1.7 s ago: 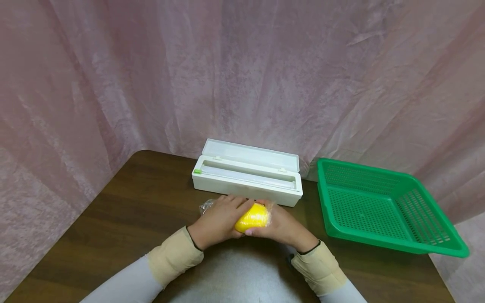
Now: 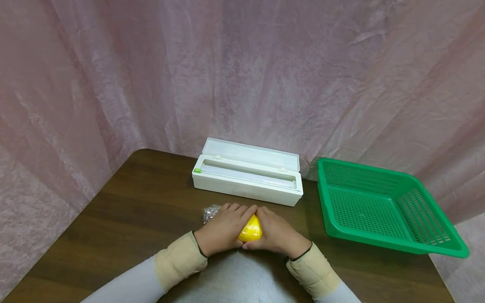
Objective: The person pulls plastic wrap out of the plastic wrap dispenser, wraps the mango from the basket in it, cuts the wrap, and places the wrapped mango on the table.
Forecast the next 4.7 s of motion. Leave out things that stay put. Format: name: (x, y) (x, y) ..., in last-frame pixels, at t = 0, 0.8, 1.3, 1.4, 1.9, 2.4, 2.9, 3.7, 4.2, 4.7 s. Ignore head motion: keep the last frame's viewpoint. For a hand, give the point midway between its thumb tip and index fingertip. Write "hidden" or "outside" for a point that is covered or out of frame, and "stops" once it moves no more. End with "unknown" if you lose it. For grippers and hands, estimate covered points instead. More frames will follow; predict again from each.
yellow mango in plastic wrap: (247, 227) (247, 227) (247, 224) (247, 224) (247, 213) (252, 205) (255, 198) (251, 200) (248, 201) (247, 202)
left hand: (249, 225) (242, 226) (244, 222) (242, 222) (235, 208) (224, 192) (235, 196) (250, 205) (248, 201) (248, 199)
right hand: (246, 230) (243, 228) (243, 223) (243, 224) (247, 217) (251, 207) (256, 202) (251, 205) (248, 206) (246, 207)

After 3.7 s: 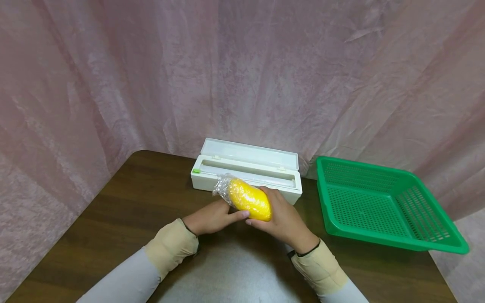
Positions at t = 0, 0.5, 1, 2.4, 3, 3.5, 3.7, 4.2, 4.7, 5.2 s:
yellow mango in plastic wrap: (250, 199) (247, 201) (246, 202) (244, 205) (243, 206) (243, 207) (242, 208) stops
left hand: (249, 205) (247, 200) (247, 199) (242, 196) (242, 194) (238, 189) (237, 189) (236, 189) stops
right hand: (250, 205) (247, 206) (245, 207) (244, 211) (243, 212) stops

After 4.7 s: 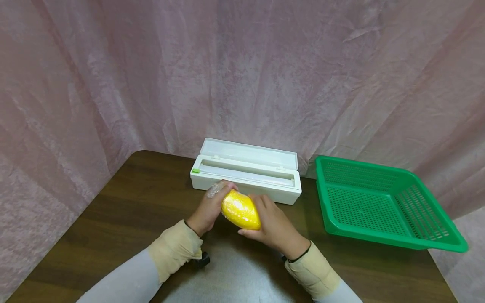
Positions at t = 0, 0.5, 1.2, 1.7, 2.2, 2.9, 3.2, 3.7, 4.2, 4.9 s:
yellow mango in plastic wrap: (241, 210) (242, 211) (243, 213) (246, 215) (246, 219) (245, 225) stops
left hand: (233, 186) (233, 186) (239, 198) (242, 208) (242, 222) (242, 226) stops
right hand: (241, 214) (242, 215) (242, 216) (245, 217) (243, 220) (242, 223) stops

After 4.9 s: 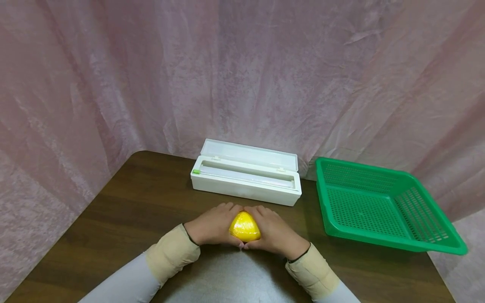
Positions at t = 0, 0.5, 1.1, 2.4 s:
left hand: (242, 228) (242, 227) (240, 222) (239, 198)
right hand: (240, 226) (242, 225) (242, 220) (250, 205)

